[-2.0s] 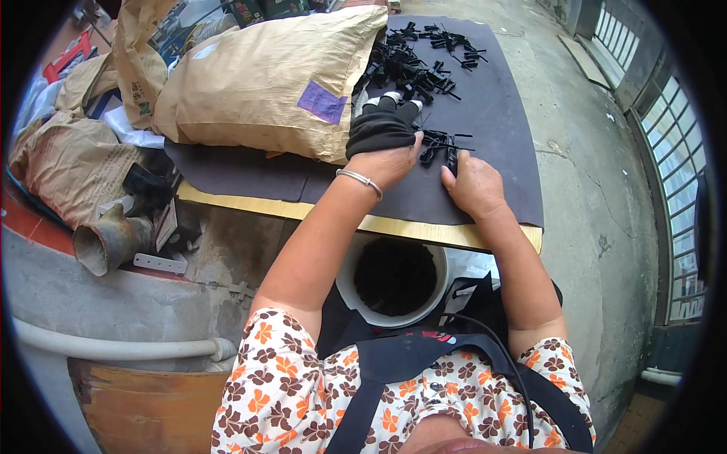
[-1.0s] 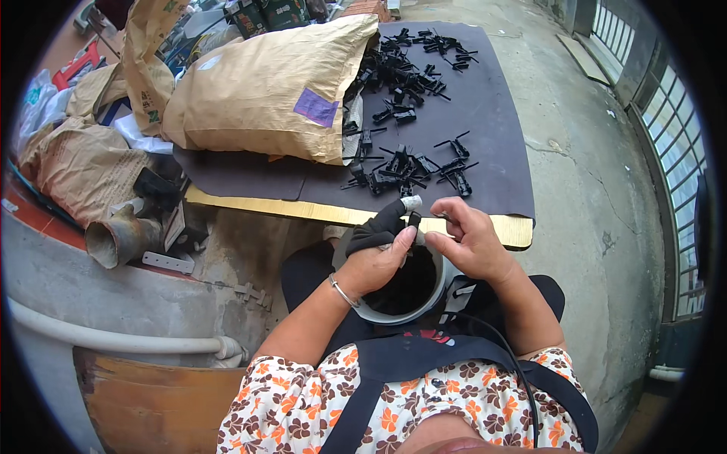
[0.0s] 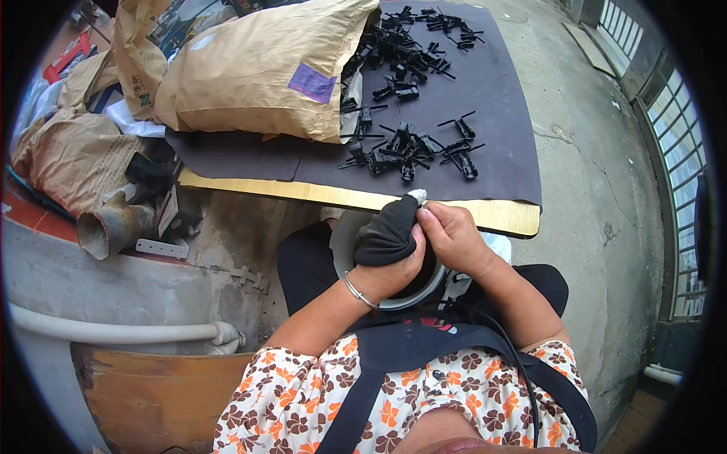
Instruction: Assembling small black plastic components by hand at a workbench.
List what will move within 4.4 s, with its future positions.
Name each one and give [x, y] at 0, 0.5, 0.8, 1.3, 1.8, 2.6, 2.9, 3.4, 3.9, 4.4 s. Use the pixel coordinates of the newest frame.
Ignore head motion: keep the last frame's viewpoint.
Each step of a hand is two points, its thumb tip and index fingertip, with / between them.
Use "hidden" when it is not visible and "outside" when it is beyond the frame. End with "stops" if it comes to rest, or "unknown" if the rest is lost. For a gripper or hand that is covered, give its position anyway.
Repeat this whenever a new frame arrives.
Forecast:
black plastic part with prongs: [467, 166] [467, 166] [467, 166] [467, 166] [467, 166] [467, 166] [478, 167] [429, 214] [414, 214] hidden
left hand: [417, 224]/[420, 198] [410, 223]/[407, 193] [418, 233]/[417, 204] [420, 223]/[418, 198] [412, 230]/[420, 208] [412, 235]/[412, 219] [409, 223]/[413, 202] [426, 231]/[430, 199] [422, 230]/[421, 202] [416, 228]/[418, 198]
right hand: [419, 214]/[425, 223] [429, 211]/[431, 232] [420, 222]/[423, 237] [432, 212]/[430, 220] [426, 228]/[427, 225] [422, 220]/[436, 231] [477, 180]/[490, 174] [435, 221]/[438, 209] [428, 216]/[439, 226] [419, 216]/[427, 228]

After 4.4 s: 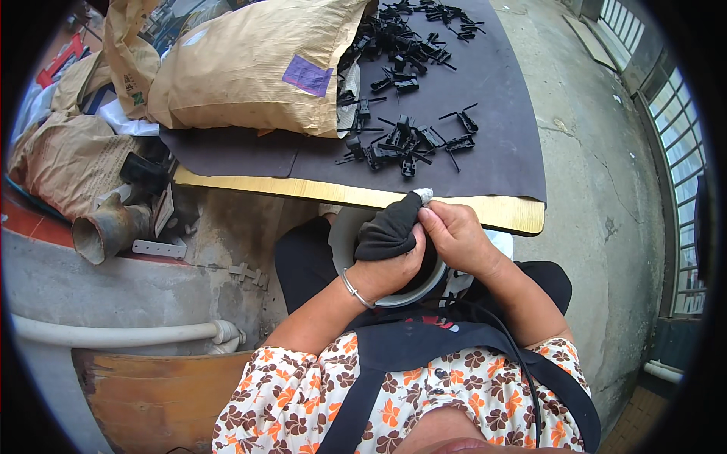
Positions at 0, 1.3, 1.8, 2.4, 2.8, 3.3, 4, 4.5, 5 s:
black plastic part with prongs: hidden [412, 144] [413, 145] [412, 213] [409, 209] [407, 213] [405, 218] [397, 220] [382, 214]
left hand: [417, 223]/[420, 192] [410, 229]/[413, 213] [379, 210]/[371, 186] [417, 227]/[420, 193] [413, 222]/[414, 192] [408, 221]/[405, 192] [412, 232]/[423, 210] [402, 228]/[404, 215] [389, 222]/[391, 213]
right hand: [421, 211]/[429, 223] [410, 220]/[419, 233] [431, 171]/[434, 165] [416, 210]/[431, 211] [418, 209]/[427, 217] [408, 208]/[409, 222] [414, 227]/[421, 229] [403, 219]/[413, 229] [395, 208]/[408, 223]

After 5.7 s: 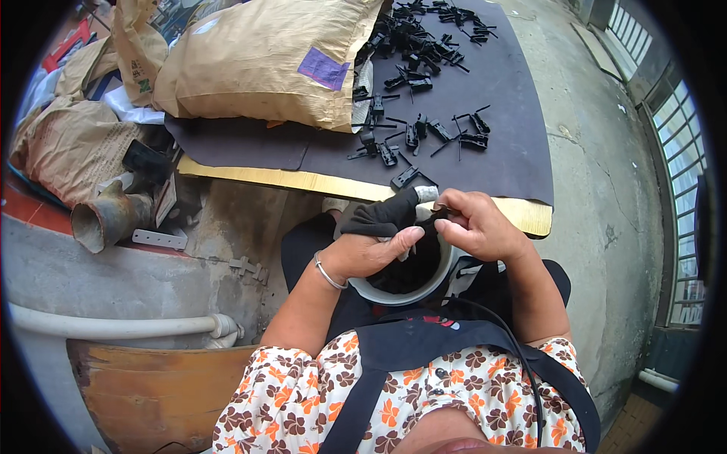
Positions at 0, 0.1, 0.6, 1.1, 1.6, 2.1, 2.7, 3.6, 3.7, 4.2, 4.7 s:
black plastic part with prongs: [435, 217] [433, 218] [417, 215] [415, 217] [413, 220] [412, 222] hidden hidden hidden hidden hidden
black plastic part with prongs: [404, 177] [404, 177] [404, 177] [404, 177] [404, 177] [404, 177] [404, 177] [425, 218] [420, 215] [408, 209] [397, 204]
left hand: [419, 228]/[426, 195] [426, 238]/[434, 202] [423, 226]/[424, 200] [426, 229]/[427, 206] [418, 216]/[414, 194] [423, 239]/[429, 224] [410, 231]/[410, 214] [434, 239]/[439, 201] [428, 231]/[429, 193] [421, 228]/[428, 197] [408, 215]/[408, 183]
right hand: [440, 228]/[441, 213] [433, 232]/[433, 215] [427, 211]/[440, 217] [425, 218]/[429, 229] [451, 229]/[449, 221] [431, 227]/[439, 230] [435, 194]/[448, 193] [426, 215]/[440, 219] [434, 212]/[443, 220] [423, 217]/[429, 227] [438, 231]/[433, 216]

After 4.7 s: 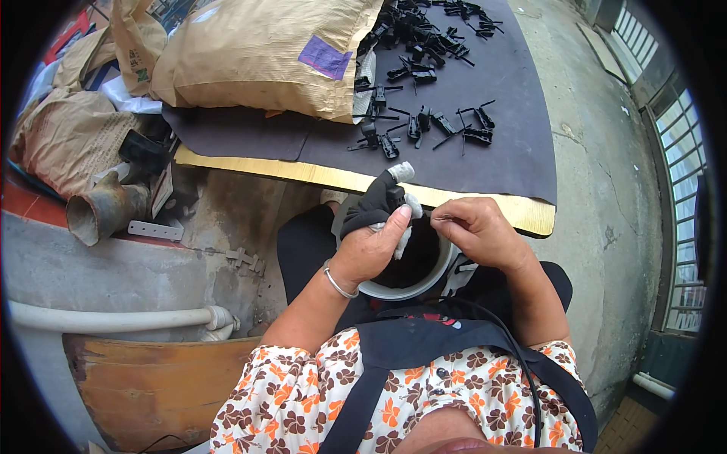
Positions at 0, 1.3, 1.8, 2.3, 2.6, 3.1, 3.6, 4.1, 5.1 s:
black plastic part with prongs: [396, 197] [415, 216] hidden hidden hidden hidden hidden hidden hidden
black plastic part with prongs: [478, 135] [478, 135] [447, 181] [427, 205] [420, 207] [413, 204] [408, 200] hidden hidden
left hand: [408, 209]/[408, 177] [419, 230]/[419, 218] [416, 206]/[418, 173] [425, 218]/[427, 188] [427, 221]/[429, 191] [425, 217]/[425, 188] [416, 210]/[415, 182] [432, 230]/[440, 219] [417, 223]/[412, 200]
right hand: [438, 226]/[433, 211] [426, 219]/[438, 225] [461, 193]/[460, 175] [427, 227]/[440, 216] [434, 209]/[443, 214] [426, 205]/[429, 216] [433, 224]/[433, 214] [430, 219]/[437, 211] [491, 173]/[503, 168]

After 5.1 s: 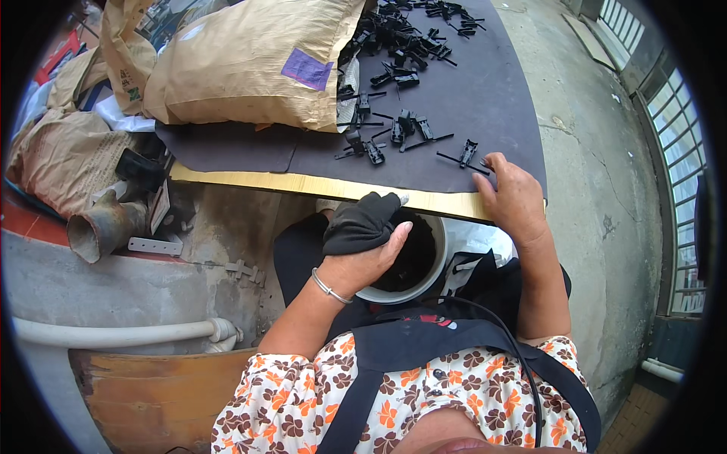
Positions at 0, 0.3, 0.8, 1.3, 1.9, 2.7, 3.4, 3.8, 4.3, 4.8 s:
black plastic part with prongs: [468, 153] [419, 183] hidden hidden [393, 210] [408, 217] hidden hidden hidden hidden
black plastic part with prongs: [425, 129] [425, 129] [425, 129] [425, 129] [425, 129] [425, 129] [427, 132] [402, 191] [407, 197] hidden
left hand: [406, 227]/[400, 204] [410, 207]/[404, 177] [425, 239]/[433, 216] [418, 231]/[423, 195] [406, 223]/[405, 186] [411, 226]/[416, 214] [398, 231]/[398, 207] [392, 195]/[399, 176] [404, 217]/[406, 192] [410, 231]/[417, 208]
right hand: [479, 171]/[490, 166] [450, 209]/[453, 208] [419, 225]/[435, 225] [418, 217]/[429, 225] [421, 231]/[417, 222] [418, 218]/[433, 228] [452, 149]/[455, 133] [420, 215]/[421, 206] [400, 227]/[407, 214] [405, 208]/[421, 215]

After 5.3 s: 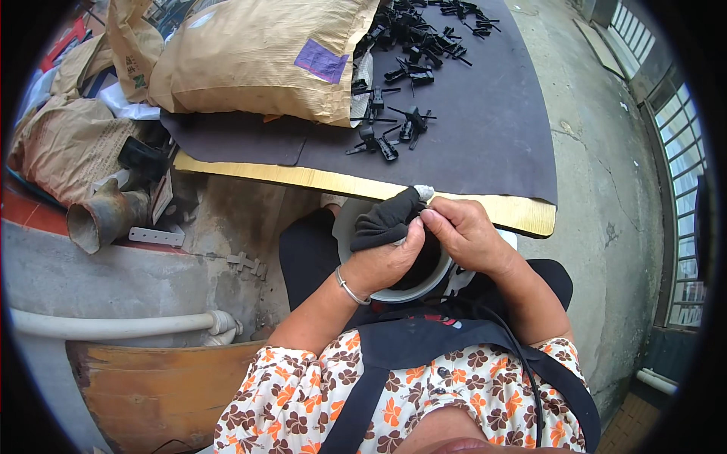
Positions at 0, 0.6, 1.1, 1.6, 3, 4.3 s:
black plastic part with prongs: hidden [396, 203] [410, 216] [397, 211] hidden hidden
black plastic part with prongs: [387, 149] [387, 149] [387, 149] [387, 149] [404, 207] [410, 210]
left hand: [421, 222]/[422, 196] [403, 214]/[405, 184] [416, 226]/[428, 209] [407, 225]/[410, 205] [406, 209]/[408, 189] [414, 220]/[416, 196]
right hand: [426, 214]/[433, 221] [434, 236]/[430, 226] [419, 221]/[430, 222] [407, 210]/[417, 220] [413, 235]/[416, 206] [417, 209]/[426, 218]

